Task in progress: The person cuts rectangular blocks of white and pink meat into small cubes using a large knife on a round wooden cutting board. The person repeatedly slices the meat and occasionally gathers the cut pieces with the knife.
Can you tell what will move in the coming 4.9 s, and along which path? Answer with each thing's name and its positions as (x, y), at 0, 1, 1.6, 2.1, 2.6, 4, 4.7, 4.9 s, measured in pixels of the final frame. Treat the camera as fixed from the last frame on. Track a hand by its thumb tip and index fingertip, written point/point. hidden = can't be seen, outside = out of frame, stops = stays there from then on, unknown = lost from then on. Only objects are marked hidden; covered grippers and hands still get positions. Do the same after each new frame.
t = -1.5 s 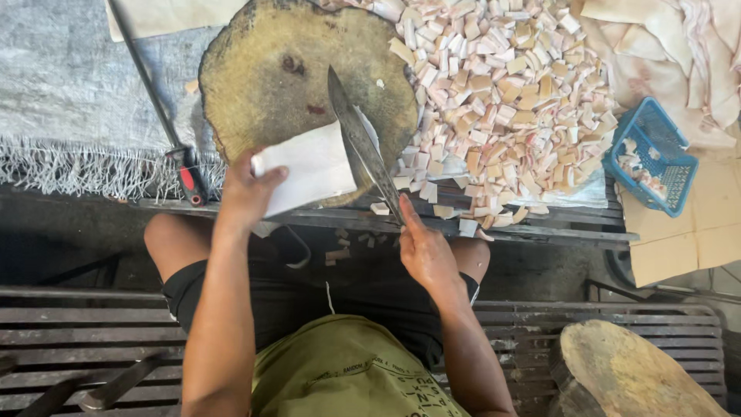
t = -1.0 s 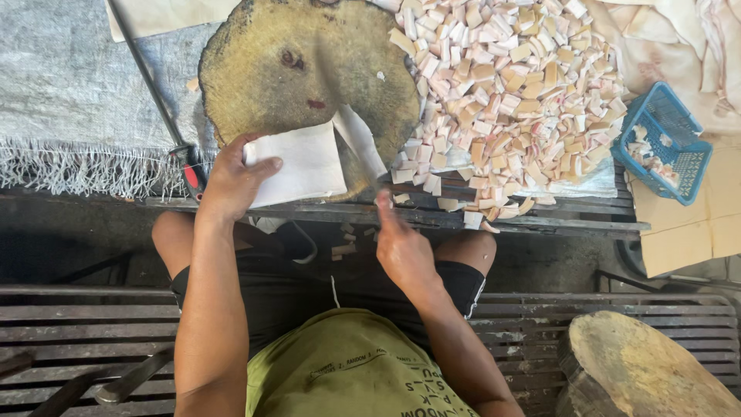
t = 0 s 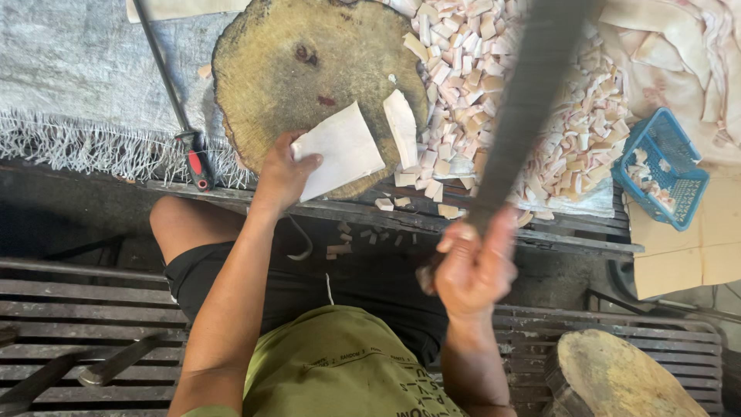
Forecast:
large knife: (521, 127) (364, 143) (347, 163) (522, 134) (420, 155) (462, 195) (472, 154) (409, 160)
rectangular white pork skin slab: (338, 152) (337, 156) (323, 167) (333, 156) (345, 166) hidden hidden hidden
left hand: (318, 157)/(305, 135) (315, 162)/(300, 143) (307, 160)/(296, 140) (308, 165)/(296, 147) (310, 146)/(358, 110) (342, 113)/(356, 32) (337, 188)/(337, 149) (332, 184)/(334, 159)
right hand: (464, 230)/(503, 212) (386, 241)/(398, 205) (377, 251)/(381, 212) (455, 245)/(493, 228) (420, 239)/(436, 206) (450, 239)/(465, 216) (447, 255)/(468, 232) (409, 249)/(421, 222)

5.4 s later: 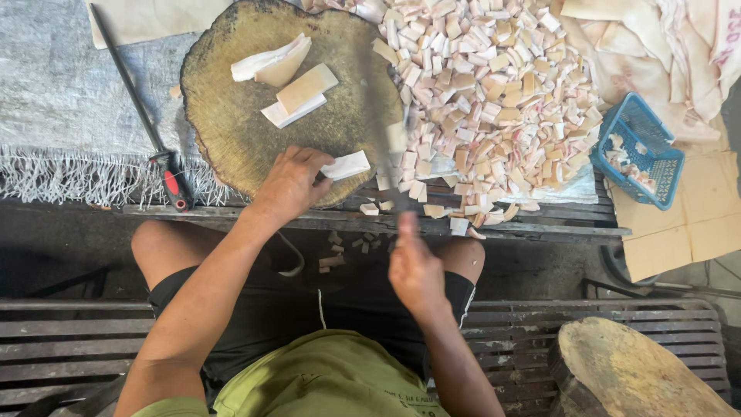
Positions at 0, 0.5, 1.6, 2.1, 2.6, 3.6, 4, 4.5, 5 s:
large knife: (386, 151) (360, 172) (402, 175) (424, 199) (472, 153) (421, 148) (386, 156) (383, 164) (425, 173)
pork skin strip: (292, 114) (292, 114) (292, 114) (327, 106) (345, 177) (326, 178) (322, 181) (322, 180) hidden
pork skin strip: (307, 87) (307, 87) (307, 87) (325, 77) (324, 96) stops
left hand: (328, 182)/(329, 162) (331, 180)/(331, 162) (289, 127)/(284, 101) (310, 127)/(309, 95) (329, 202)/(331, 167) (319, 197)/(315, 176) (320, 197)/(310, 170) (258, 148)/(245, 131) (309, 115)/(292, 98)
right hand: (400, 250)/(409, 217) (389, 255)/(391, 218) (416, 252)/(427, 217) (425, 254)/(439, 224) (451, 259)/(479, 233) (426, 257)/(441, 227) (408, 263)/(424, 228) (401, 257)/(415, 221) (429, 241)/(446, 212)

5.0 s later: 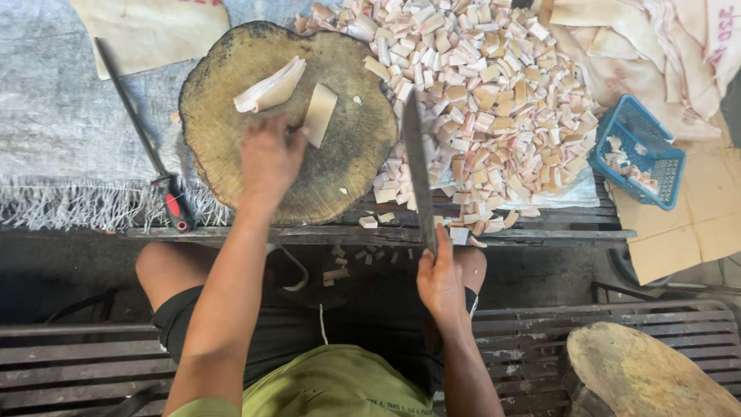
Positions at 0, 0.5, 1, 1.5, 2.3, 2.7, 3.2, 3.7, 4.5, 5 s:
large knife: (419, 185) (421, 205) (385, 175) (359, 183) (409, 154) (377, 179) (398, 189) (411, 193) (362, 182) (360, 185)
pork skin strip: (318, 115) (349, 160) (339, 193) (332, 188) (325, 189) (322, 189) hidden hidden hidden hidden
pork skin strip: (266, 85) (266, 85) (266, 85) (266, 85) (266, 85) (266, 85) (280, 85) (276, 91) (321, 188) (323, 189)
pork skin strip: (281, 89) (281, 89) (281, 89) (281, 89) (281, 89) (281, 89) (288, 89) (297, 104) stops
left hand: (303, 135)/(286, 119) (326, 171)/(336, 159) (321, 215)/(321, 194) (322, 212)/(319, 186) (318, 205)/(310, 187) (256, 122)/(249, 89) (262, 104)/(259, 86) (258, 94)/(269, 83) (301, 209)/(300, 173) (308, 209)/(307, 180)
right hand: (426, 252)/(442, 223) (423, 264)/(438, 234) (402, 274)/(409, 240) (390, 269)/(392, 233) (411, 268)/(431, 239) (401, 271)/(413, 234) (416, 255)/(424, 221) (419, 254)/(431, 221) (391, 266)/(396, 223) (391, 264)/(394, 226)

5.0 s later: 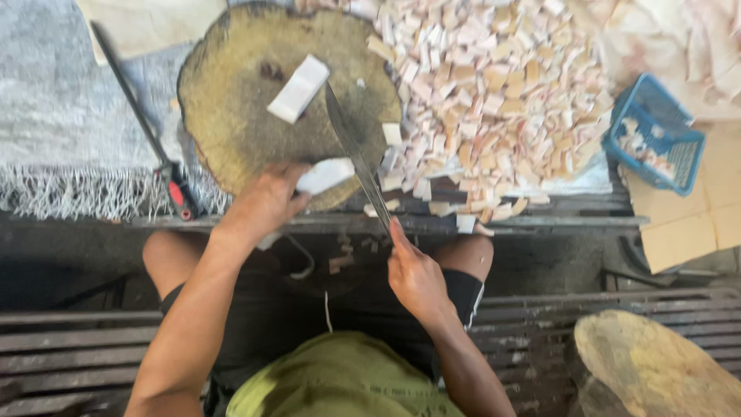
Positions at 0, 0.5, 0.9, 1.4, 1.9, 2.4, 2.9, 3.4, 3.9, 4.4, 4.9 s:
large knife: (362, 171) (366, 168) (354, 169) (347, 174) (339, 177) (346, 200) (421, 175) (418, 133) (382, 152) (346, 170) (336, 177)
pork skin strip: (298, 89) (298, 89) (298, 89) (298, 89) (298, 89) (298, 89) (328, 111) (336, 172) (330, 175) (327, 174) (318, 179)
left hand: (309, 196)/(308, 167) (317, 194)/(316, 166) (323, 184)/(321, 160) (322, 185)/(314, 165) (298, 186)/(278, 154) (238, 97)/(227, 74) (326, 132)/(317, 106) (315, 194)/(312, 158) (313, 197)/(309, 170) (318, 191)/(314, 167) (313, 196)/(307, 169)
right hand: (395, 253)/(397, 214) (403, 247)/(401, 216) (389, 249)/(388, 207) (384, 255)/(382, 214) (378, 259)/(378, 218) (393, 266)/(395, 228) (429, 238)/(440, 209) (420, 244)/(439, 214) (402, 246)/(410, 219) (387, 254)/(383, 219) (379, 262)/(380, 221)

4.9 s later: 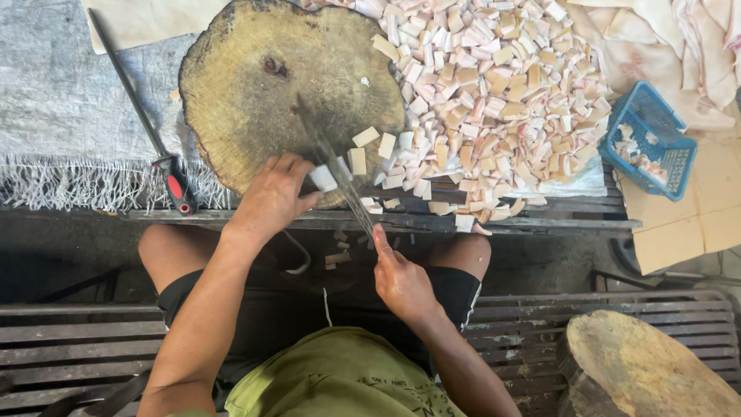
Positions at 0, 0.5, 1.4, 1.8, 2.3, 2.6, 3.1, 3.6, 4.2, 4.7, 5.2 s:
large knife: (340, 176) (345, 195) outside outside outside (282, 24) (418, 147) (352, 154) (360, 169) (360, 154) (471, 93)
pork skin strip: (323, 177) (345, 159) hidden hidden hidden hidden hidden hidden hidden hidden hidden
pork skin sheet with red stamp: (153, 20) (153, 20) (153, 20) outside (117, 30) (181, 152) (326, 139) (321, 140) (321, 133) (319, 137) (315, 147)
left hand: (318, 194)/(311, 167) (262, 150)/(253, 137) (129, 21)/outside outside outside (134, 51)/(162, 46) (285, 97)/(256, 70) (294, 162)/(242, 138) (328, 221)/(306, 170) (300, 216)/(299, 196) (298, 229)/(294, 217)
right hand: (381, 262)/(384, 221) (390, 261)/(401, 222) (208, 46)/(216, 13) (212, 48)/(213, 13) (227, 45)/(230, 10) (298, 83)/(305, 44) (420, 199)/(434, 160) (395, 233)/(393, 197) (399, 253)/(402, 212) (394, 242)/(399, 206) (408, 224)/(431, 217)

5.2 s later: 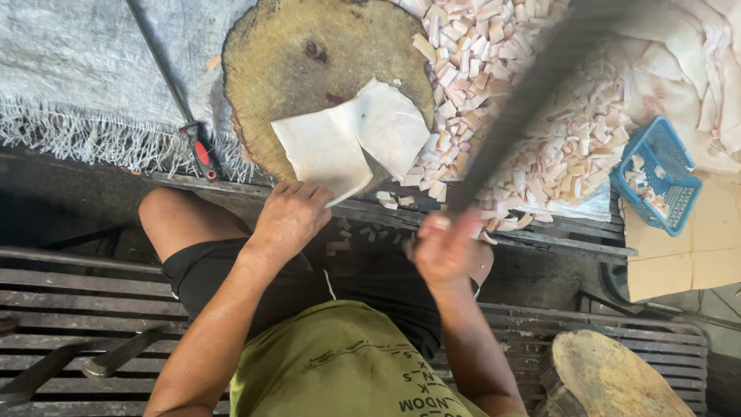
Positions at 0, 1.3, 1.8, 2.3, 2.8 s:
large knife: (521, 110) (461, 198) (451, 165) (402, 139) (400, 139)
pork skin sheet with red stamp: (350, 137) (315, 66) stops
angular white pork skin piece: hidden (409, 129) (376, 144) stops
left hand: (325, 214)/(324, 202) (404, 117)/(377, 80) (360, 143)/(341, 121) (361, 144)/(346, 103) (360, 150)/(350, 117)
right hand: (435, 225)/(466, 221) (449, 251)/(468, 221) (443, 245)/(461, 210) (419, 222)/(428, 185) (411, 229)/(423, 188)

